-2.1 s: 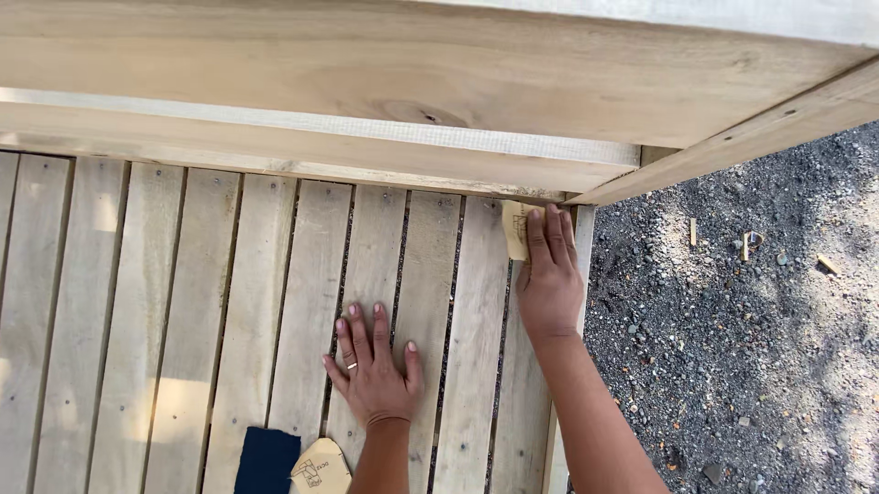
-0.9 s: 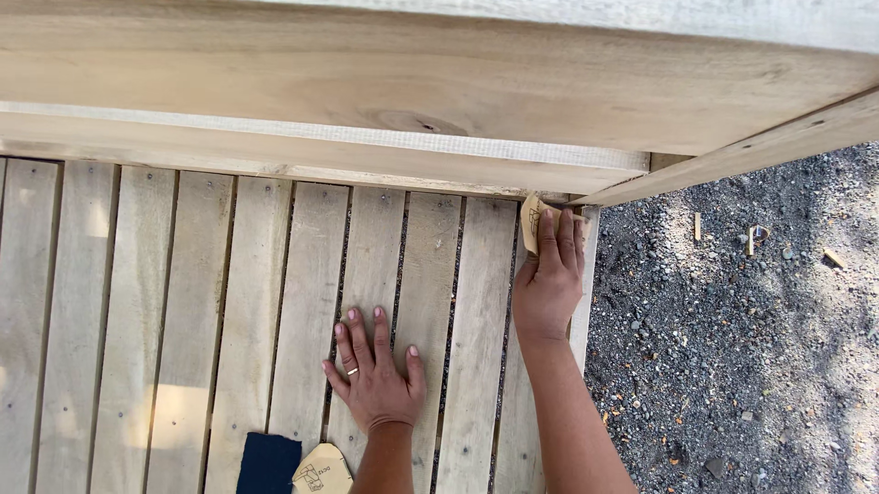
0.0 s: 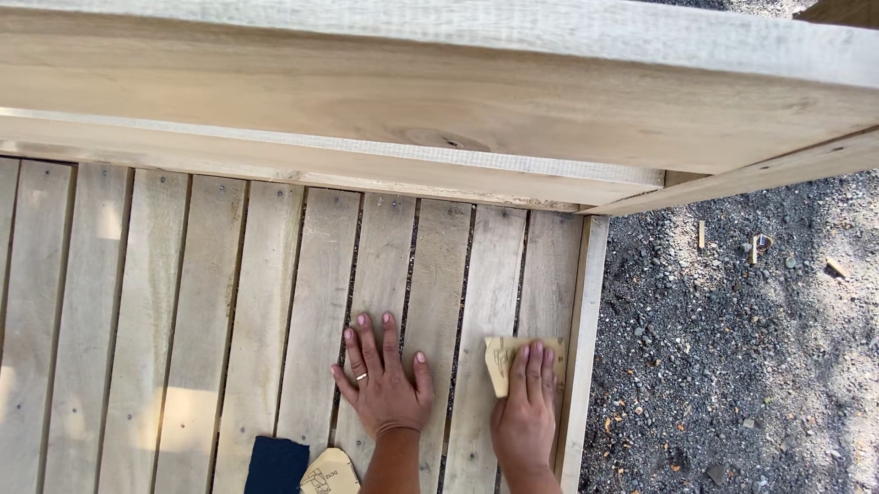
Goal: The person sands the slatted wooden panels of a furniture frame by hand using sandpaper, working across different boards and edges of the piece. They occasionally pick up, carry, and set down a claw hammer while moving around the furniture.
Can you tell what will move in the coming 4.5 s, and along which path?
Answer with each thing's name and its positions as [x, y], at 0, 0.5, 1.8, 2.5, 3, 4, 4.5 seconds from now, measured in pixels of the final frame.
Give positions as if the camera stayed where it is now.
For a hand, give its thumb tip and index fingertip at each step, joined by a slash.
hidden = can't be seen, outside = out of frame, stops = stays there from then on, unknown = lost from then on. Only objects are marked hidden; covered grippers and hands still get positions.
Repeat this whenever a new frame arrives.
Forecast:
tan-backed sandpaper sheet with black grit: [521, 364] [510, 425] [537, 233] [531, 225] [512, 401] [510, 491] [534, 462]
left hand: [417, 353]/[385, 313] [415, 355]/[382, 314] [417, 353]/[386, 313] [417, 337]/[383, 294] [413, 422]/[385, 377] outside outside
right hand: [512, 371]/[527, 325] [504, 427]/[513, 384] [525, 260]/[537, 219] [509, 235]/[528, 183] [500, 424]/[511, 377] outside/[517, 485] outside/[566, 465]

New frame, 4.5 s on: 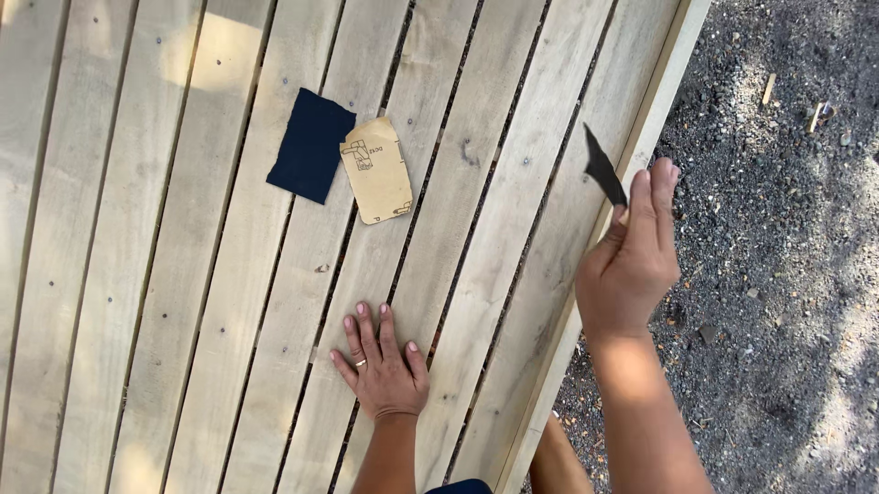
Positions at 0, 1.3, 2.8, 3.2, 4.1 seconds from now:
tan-backed sandpaper sheet with black grit: [606, 169] [584, 178] [583, 152] [576, 197] [631, 52]
right hand: [630, 205]/[643, 169] [549, 199]/[574, 170] [547, 176]/[572, 145] [539, 220]/[569, 187] [590, 74]/[617, 41]

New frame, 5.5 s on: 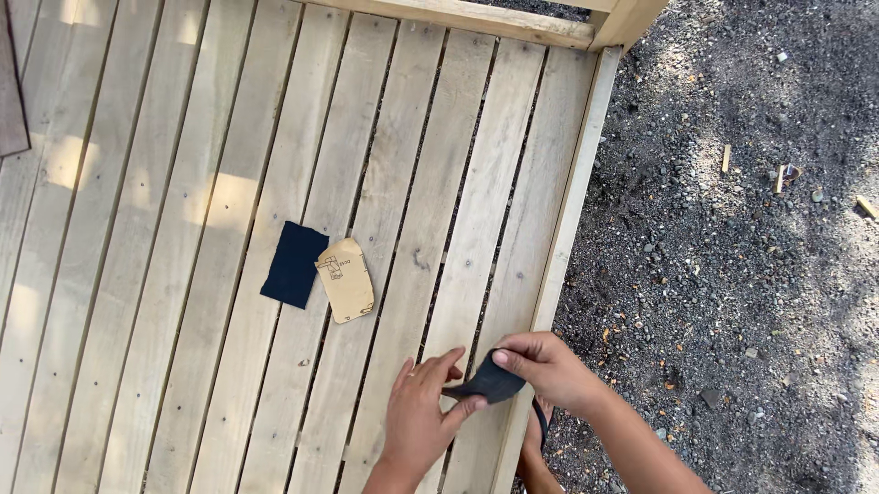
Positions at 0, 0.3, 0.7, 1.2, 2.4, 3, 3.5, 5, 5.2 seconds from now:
tan-backed sandpaper sheet with black grit: [488, 380] [514, 261] [528, 234] [531, 222] [533, 173] [544, 122] [535, 172] [488, 144] [486, 187]
left hand: [478, 400]/[469, 358] [496, 274]/[502, 249] [529, 253]/[530, 219] [539, 234]/[544, 202] [564, 180]/[558, 166] [564, 157]/[570, 116] [552, 206]/[559, 177] [515, 162]/[500, 121] [524, 199]/[493, 166]
right hand: [494, 357]/[491, 369] [610, 134]/[592, 142] [613, 52]/[581, 88] [607, 69]/[588, 101] [599, 90]/[581, 120] [602, 85]/[581, 114] [604, 85]/[582, 120] [585, 99]/[599, 109] [579, 110]/[601, 122]

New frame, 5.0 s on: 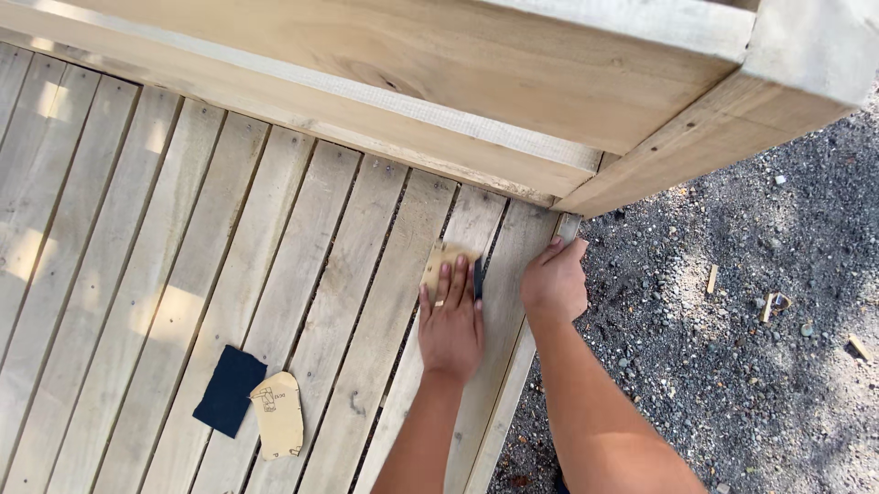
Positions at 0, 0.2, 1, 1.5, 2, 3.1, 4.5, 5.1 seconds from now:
tan-backed sandpaper sheet with black grit: [452, 272] [449, 310] [472, 238] [466, 236] [474, 210] [415, 357] [467, 291] [450, 329]
left hand: [478, 294]/[467, 249] [486, 328]/[459, 286] [493, 270]/[489, 223] [488, 268]/[482, 226] [493, 241]/[487, 192] [436, 389]/[426, 348] [492, 318]/[482, 273] [471, 351]/[461, 304]

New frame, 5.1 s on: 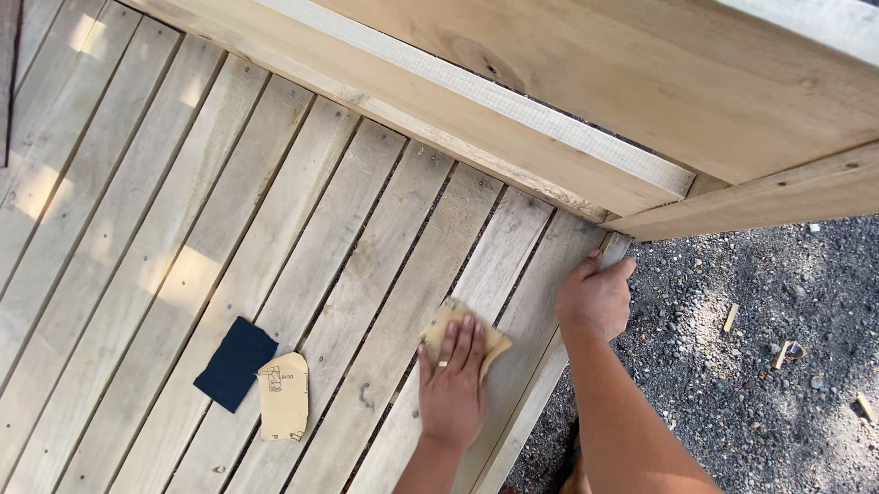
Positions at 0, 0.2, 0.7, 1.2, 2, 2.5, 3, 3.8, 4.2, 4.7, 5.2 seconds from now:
tan-backed sandpaper sheet with black grit: [464, 338] [507, 228] outside [430, 349] outside [431, 330] [373, 434] [375, 383] [389, 385] [379, 443] [367, 428]
left hand: [484, 363]/[479, 313] [530, 258]/[520, 207] outside [461, 372]/[433, 336] outside [463, 351]/[428, 326] [391, 454]/[351, 424] outside [364, 460]/[339, 465] [347, 486]/outside [349, 482]/outside
right hand: [595, 250]/[613, 270] [599, 246]/[619, 263] [598, 209]/[614, 223] [602, 182]/[612, 195] [598, 239]/[609, 176] [581, 218]/[585, 178] [503, 204]/[513, 164] [369, 396]/[354, 385] [374, 395]/[382, 390] [398, 434]/[367, 444] [371, 425]/[363, 425]

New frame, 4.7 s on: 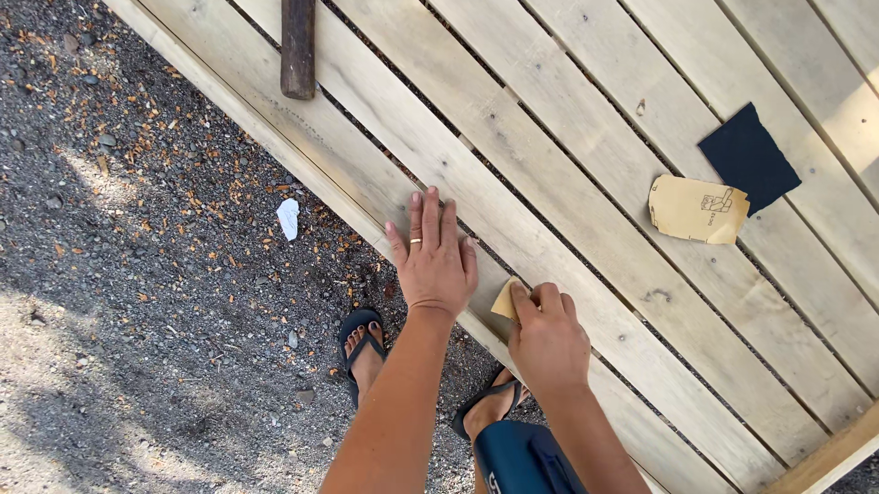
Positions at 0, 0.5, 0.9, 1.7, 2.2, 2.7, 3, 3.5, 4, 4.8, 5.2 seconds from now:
tan-backed sandpaper sheet with black grit: [511, 299] [529, 293] [522, 290] [527, 276] [531, 289] [529, 292] [528, 290] [514, 280] [536, 299] [515, 287] [527, 299]
right hand: [517, 324]/[513, 288] [535, 302]/[531, 287] [525, 298]/[520, 286] [534, 284]/[528, 276] [535, 292]/[525, 279] [535, 295]/[522, 278] [533, 294]/[521, 277] [530, 294]/[517, 281] [533, 295]/[520, 280] [533, 303]/[521, 284] [538, 303]/[522, 285]

